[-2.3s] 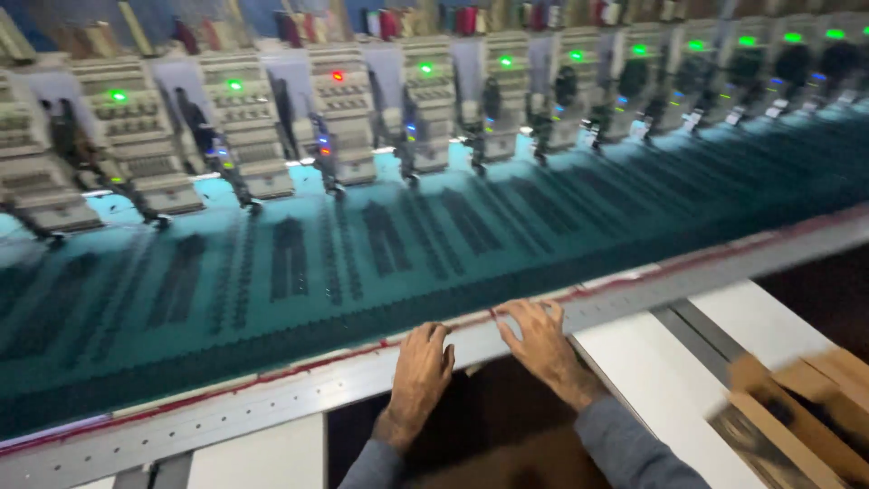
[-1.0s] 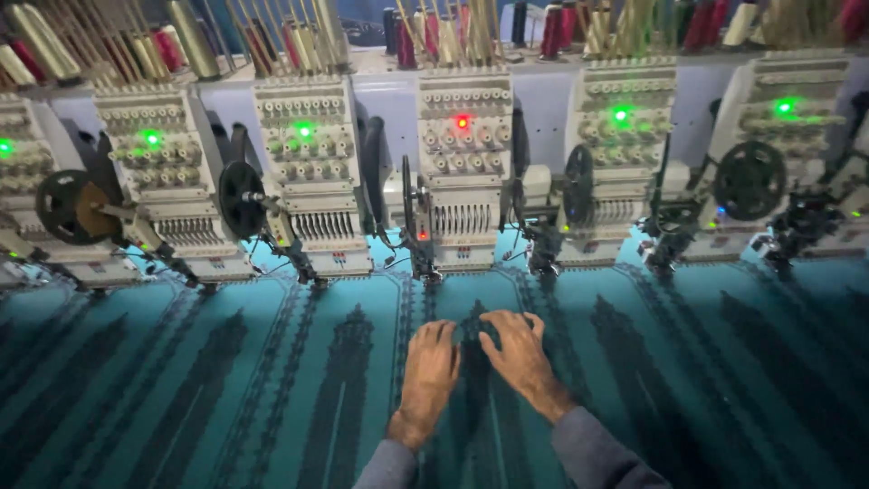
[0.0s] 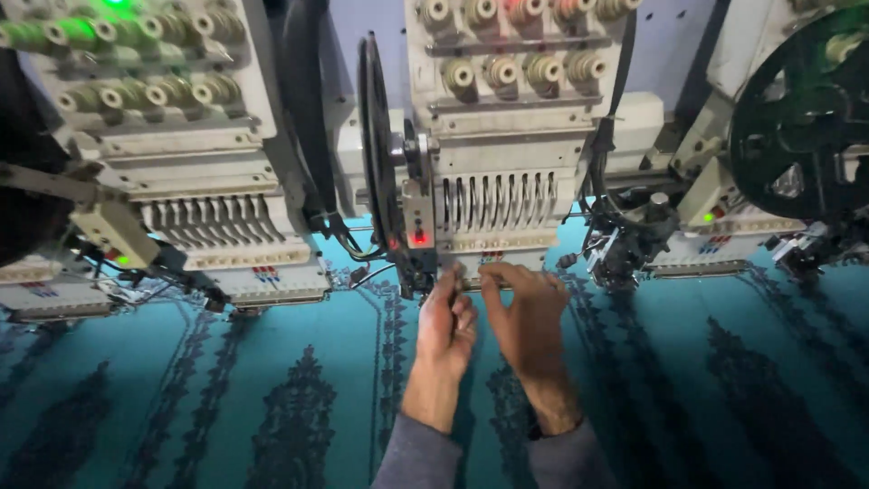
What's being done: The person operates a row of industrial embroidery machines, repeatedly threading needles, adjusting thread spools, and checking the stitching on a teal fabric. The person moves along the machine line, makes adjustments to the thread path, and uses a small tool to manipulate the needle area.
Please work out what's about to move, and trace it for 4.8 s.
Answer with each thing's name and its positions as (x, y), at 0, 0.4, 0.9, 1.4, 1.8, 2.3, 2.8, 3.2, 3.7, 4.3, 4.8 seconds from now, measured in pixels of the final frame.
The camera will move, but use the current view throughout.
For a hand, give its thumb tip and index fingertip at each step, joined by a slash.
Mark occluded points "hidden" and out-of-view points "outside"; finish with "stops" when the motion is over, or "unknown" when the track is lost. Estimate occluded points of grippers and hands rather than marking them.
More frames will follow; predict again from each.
thin dark embroidery thread: (464, 277) (462, 279) (461, 283) (459, 290) (436, 287) (445, 283) (454, 281) (456, 281) (454, 282) (450, 286) (458, 295)
left hand: (454, 272)/(458, 268) (449, 263)/(452, 265) (457, 291)/(464, 297) (454, 294)/(454, 286) (452, 299)/(447, 300) (438, 289)/(436, 302) (433, 295)/(435, 310) (445, 299)/(453, 301) (443, 292)/(454, 292) (448, 294)/(454, 306) (448, 396)/(465, 385)
right hand: (490, 279)/(480, 272) (481, 285)/(467, 283) (472, 282)/(457, 268) (473, 304)/(458, 304) (434, 328)/(427, 286) (453, 284)/(450, 280) (469, 276)/(466, 274) (467, 276)/(465, 279) (463, 277)/(464, 283) (451, 283)/(455, 280) (461, 304)/(457, 289)

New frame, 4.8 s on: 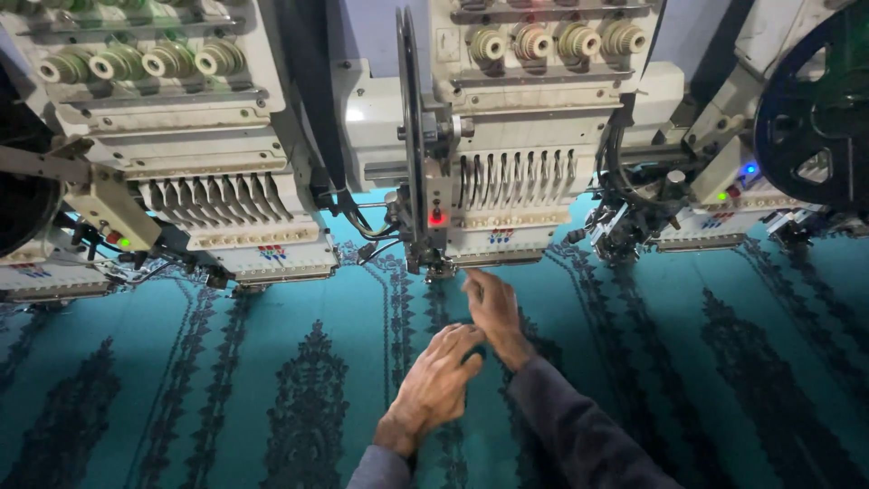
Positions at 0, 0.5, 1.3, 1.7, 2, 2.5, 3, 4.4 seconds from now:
thin dark embroidery thread: (463, 272) (453, 283) (461, 281) (460, 270) (459, 271) (454, 288) stops
left hand: (459, 375)/(475, 364) (468, 330)/(467, 346) (461, 280)/(459, 277) (458, 274)/(456, 269) (458, 272)/(455, 268) (449, 274)/(448, 276) (451, 303)/(457, 304) (394, 240)/(391, 245)
right hand: (467, 281)/(462, 265) (461, 286)/(452, 279) (468, 287)/(463, 286) (469, 289)/(461, 272) (466, 284)/(459, 265) (464, 292)/(454, 290) stops

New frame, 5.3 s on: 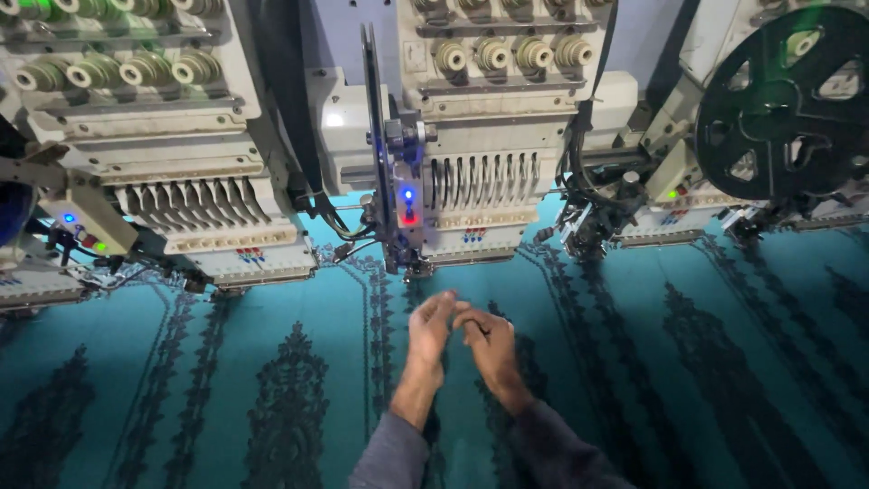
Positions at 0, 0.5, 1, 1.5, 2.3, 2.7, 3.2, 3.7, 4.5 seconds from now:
thin dark embroidery thread: (454, 307) (424, 283) (430, 304) (434, 319) (441, 289) (438, 298) (432, 297) (442, 292) (439, 275)
left hand: (449, 293)/(465, 296) (415, 295)/(427, 302) (416, 299)/(429, 304) (423, 329)/(428, 332) (443, 292)/(439, 287) (445, 310)/(442, 305) (424, 295)/(425, 310) (393, 300)/(399, 323) (406, 308)/(404, 328)
right hand: (472, 317)/(457, 324) (432, 305)/(420, 282) (431, 326)/(428, 330) (443, 318)/(447, 334) (453, 308)/(457, 263) (434, 309)/(431, 284) (439, 296)/(433, 292) (444, 289)/(442, 287) (436, 277)/(439, 278)

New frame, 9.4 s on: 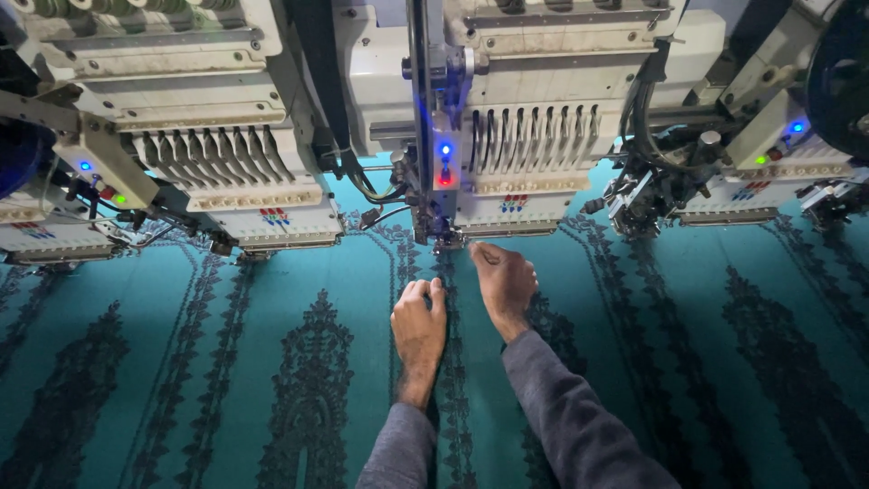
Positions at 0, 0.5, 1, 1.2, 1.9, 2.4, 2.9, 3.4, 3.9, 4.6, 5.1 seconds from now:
left hand: (435, 281)/(436, 300) (434, 280)/(438, 298) (436, 280)/(436, 297) (436, 280)/(436, 298) (435, 281)/(436, 298) (435, 281)/(436, 297) (435, 280)/(438, 297) (434, 281)/(437, 298) (437, 279)/(437, 296) (456, 251)/(458, 234) (458, 248)/(457, 235)

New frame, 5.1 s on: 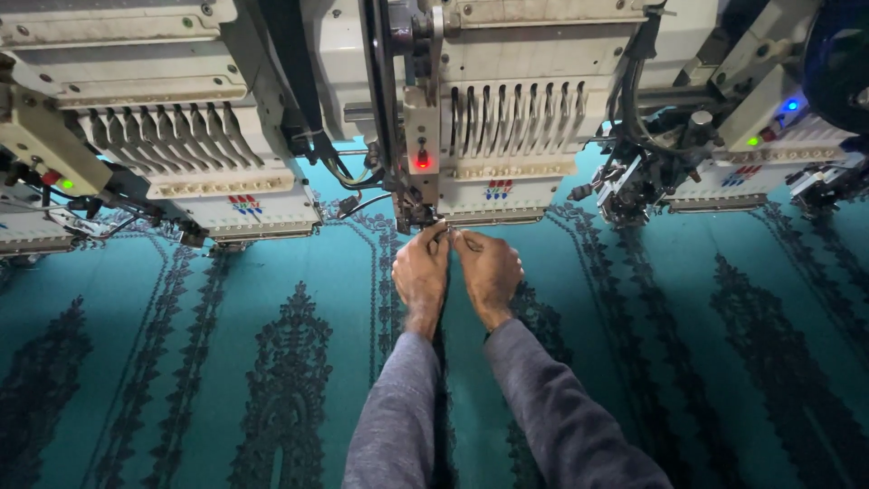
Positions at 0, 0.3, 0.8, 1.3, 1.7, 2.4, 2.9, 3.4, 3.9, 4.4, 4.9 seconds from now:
left hand: (445, 238)/(444, 225) (443, 238)/(444, 223) (443, 236)/(444, 225) (443, 237)/(444, 224) (444, 236)/(445, 224) (442, 234)/(443, 225) (444, 234)/(446, 223) (446, 233)/(447, 224) (444, 232)/(444, 225) (447, 234)/(446, 227) (439, 251)/(440, 242)
right hand: (450, 236)/(458, 237) (452, 236)/(460, 236) (449, 236)/(457, 237) (451, 236)/(458, 236) (452, 236)/(460, 236) (450, 237)/(457, 237) (450, 236)/(456, 235) (451, 231)/(455, 233) (452, 232)/(457, 232) (463, 243)/(470, 236) (462, 282)/(456, 261)

